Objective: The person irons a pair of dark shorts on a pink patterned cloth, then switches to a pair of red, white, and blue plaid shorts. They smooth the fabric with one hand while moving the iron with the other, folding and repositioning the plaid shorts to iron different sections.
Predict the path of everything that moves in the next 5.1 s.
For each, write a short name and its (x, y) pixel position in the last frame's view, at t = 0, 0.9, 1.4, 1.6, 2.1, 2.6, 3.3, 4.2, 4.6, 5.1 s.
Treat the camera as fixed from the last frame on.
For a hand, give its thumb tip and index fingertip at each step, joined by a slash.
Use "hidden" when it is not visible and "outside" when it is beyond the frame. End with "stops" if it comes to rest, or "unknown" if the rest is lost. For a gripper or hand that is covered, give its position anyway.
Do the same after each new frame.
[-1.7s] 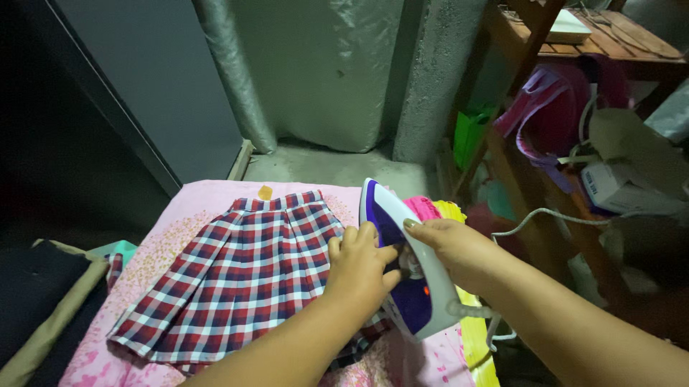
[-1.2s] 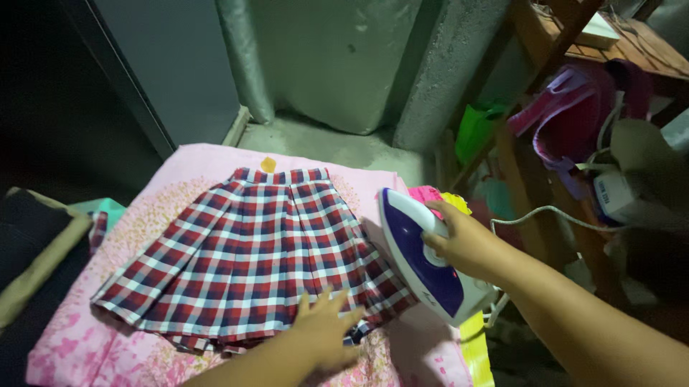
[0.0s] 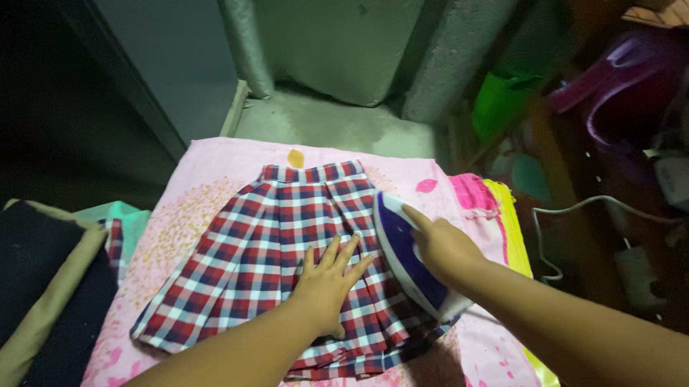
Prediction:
white and purple iron: (418, 258) (421, 249) (411, 253) (361, 238) (371, 262) (386, 302) (379, 297) (413, 270) (339, 308) (332, 264)
left hand: (339, 338)/(370, 257) (335, 344)/(364, 269) (325, 316)/(312, 251) (312, 331)/(308, 252) (303, 332)/(308, 251) (302, 333)/(307, 251) (302, 332)/(305, 250) (313, 370)/(323, 324) (268, 325)/(241, 272) (246, 340)/(232, 256)
right hand: (416, 236)/(407, 206) (421, 235)/(419, 199) (417, 243)/(411, 200) (360, 222)/(356, 185) (374, 256)/(374, 214) (388, 302)/(390, 250) (383, 295)/(386, 246) (419, 268)/(424, 224) (340, 291)/(341, 241) (334, 252)/(342, 210)

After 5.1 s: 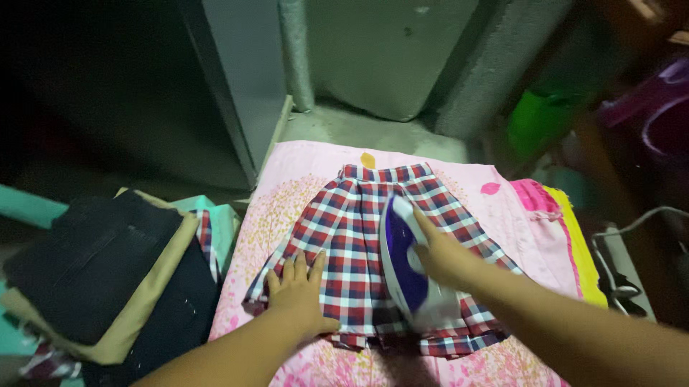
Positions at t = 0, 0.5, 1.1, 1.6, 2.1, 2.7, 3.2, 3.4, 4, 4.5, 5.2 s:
white and purple iron: (413, 261) (419, 230) (411, 253) (441, 329) (385, 329) (385, 326) (331, 316) (337, 322) (334, 318) (331, 320) (430, 231)
red, white and blue plaid pleated shorts: (379, 256) (379, 256) (379, 256) (379, 256) (379, 256) (388, 251) (392, 252) (391, 252) (392, 248) (391, 250) (371, 266)
left hand: (337, 330)/(319, 251) (353, 338)/(360, 307) (338, 325)/(362, 301) (333, 306)/(352, 297) (280, 291)/(271, 294) (258, 292)/(253, 314) (257, 307)/(258, 317) (262, 298)/(258, 318) (256, 300)/(254, 312) (260, 298)/(259, 310) (259, 295)/(257, 305)
right hand: (417, 249)/(421, 211) (426, 223)/(428, 191) (413, 245)/(417, 206) (442, 329)/(446, 287) (383, 330)/(397, 310) (382, 320)/(386, 293) (326, 306)/(318, 273) (331, 312)/(321, 283) (324, 306)/(317, 278) (324, 312)/(317, 278) (432, 196)/(428, 175)

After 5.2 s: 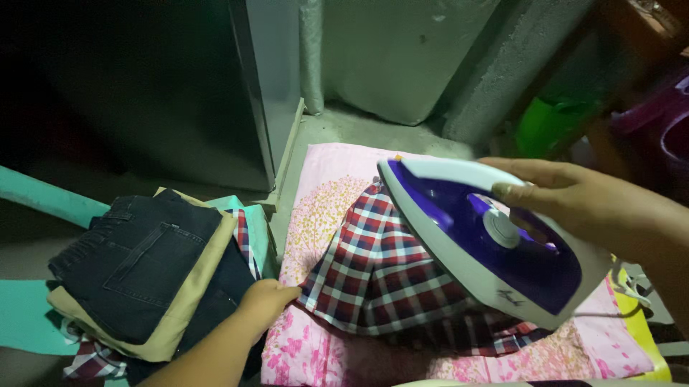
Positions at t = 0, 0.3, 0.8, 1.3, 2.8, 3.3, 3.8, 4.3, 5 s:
white and purple iron: (495, 231) (415, 294) (479, 275) (576, 272) (673, 241) outside outside (617, 306) outside
red, white and blue plaid pleated shorts: (411, 267) (437, 244) (400, 256) (416, 247) (408, 255) (409, 255) (411, 259) (407, 259) (429, 259)
left hand: (299, 292)/(295, 302) (293, 286)/(284, 293) (385, 273)/(384, 277) (456, 264)/(447, 279) (402, 328)/(393, 335) (400, 334)/(394, 336) (406, 315)/(403, 328) (389, 313)/(375, 315) (452, 294)/(448, 267)
right hand: (502, 197)/(490, 178) (421, 258)/(408, 231) (489, 248)/(470, 253) (605, 250)/(565, 273) outside outside outside (576, 302)/(555, 262) (683, 260)/(677, 239)

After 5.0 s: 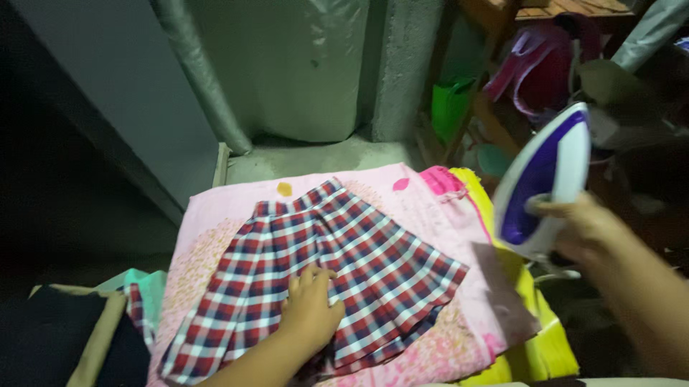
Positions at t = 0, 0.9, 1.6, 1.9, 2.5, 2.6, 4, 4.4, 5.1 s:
white and purple iron: (540, 188) (506, 213) (496, 221) stops
left hand: (335, 306)/(331, 280) (305, 292)/(288, 283) (315, 333)/(295, 357) (304, 326)/(305, 340) (317, 339)/(304, 359) (313, 342)/(307, 355) (265, 257)/(252, 251) (256, 225)/(250, 223) (325, 328)/(317, 283)
right hand: (529, 208)/(527, 189) (483, 254)/(487, 243) (340, 331)/(342, 319) (355, 330)/(361, 321) (351, 309)/(350, 324) (349, 295)/(345, 322) (384, 252)/(387, 236) (410, 261)/(430, 266) (457, 278)/(468, 273)

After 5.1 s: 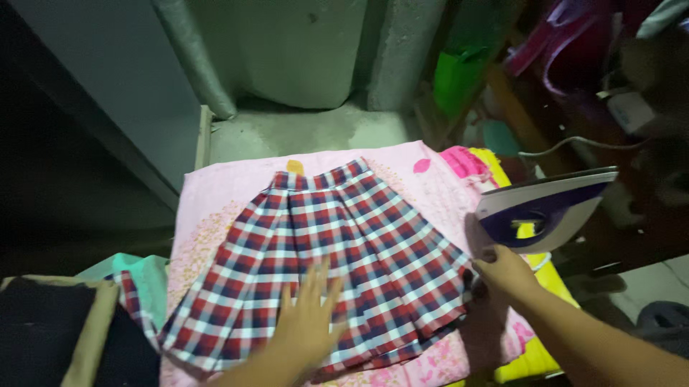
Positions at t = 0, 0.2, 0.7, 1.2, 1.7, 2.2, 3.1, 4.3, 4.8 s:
white and purple iron: (538, 214) (538, 214) (561, 191) (548, 253) (481, 247) (457, 225) (498, 227) (462, 226) (375, 298)
left hand: (351, 320)/(340, 272) (352, 364)/(346, 315) (420, 328)/(414, 291) (376, 300)/(351, 257) (374, 243)/(353, 193) (370, 233)/(346, 191) (348, 220)/(328, 193) (346, 346)/(285, 325) (332, 344)/(280, 298)
right hand: (476, 265)/(486, 259) (507, 265)/(516, 272) (552, 201)/(553, 193) (509, 230)/(483, 194) (463, 239)/(438, 209) (454, 226)/(434, 197) (498, 235)/(479, 200) (436, 173)/(409, 160) (372, 244)/(364, 217)

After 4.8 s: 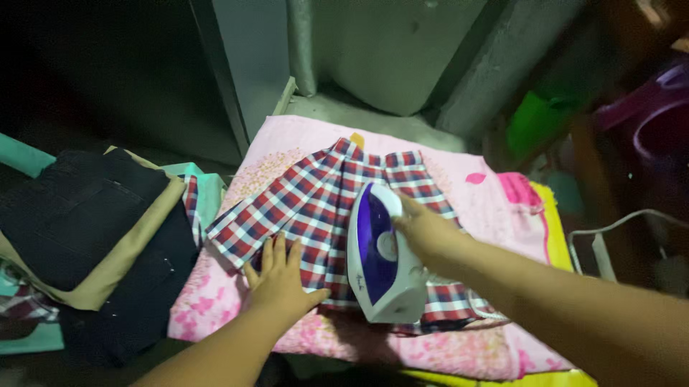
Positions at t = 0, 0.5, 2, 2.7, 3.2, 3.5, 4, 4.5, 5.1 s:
white and purple iron: (384, 253) (373, 244) (357, 244) (354, 249) (352, 287) (384, 326) (367, 302) (381, 309) (459, 316)
left hand: (326, 296)/(295, 240) (325, 304)/(291, 239) (264, 252)/(258, 216) (264, 257)/(258, 219) (266, 255)/(259, 218) (269, 249)/(262, 219) (271, 278)/(266, 242) (247, 287)/(251, 250) (255, 285)/(249, 255)
right hand: (395, 215)/(395, 192) (378, 216)/(388, 192) (361, 217)/(371, 194) (353, 221)/(362, 206) (355, 261)/(364, 234) (384, 309)/(371, 266) (362, 296)/(342, 264) (371, 300)/(354, 269) (447, 288)/(430, 251)

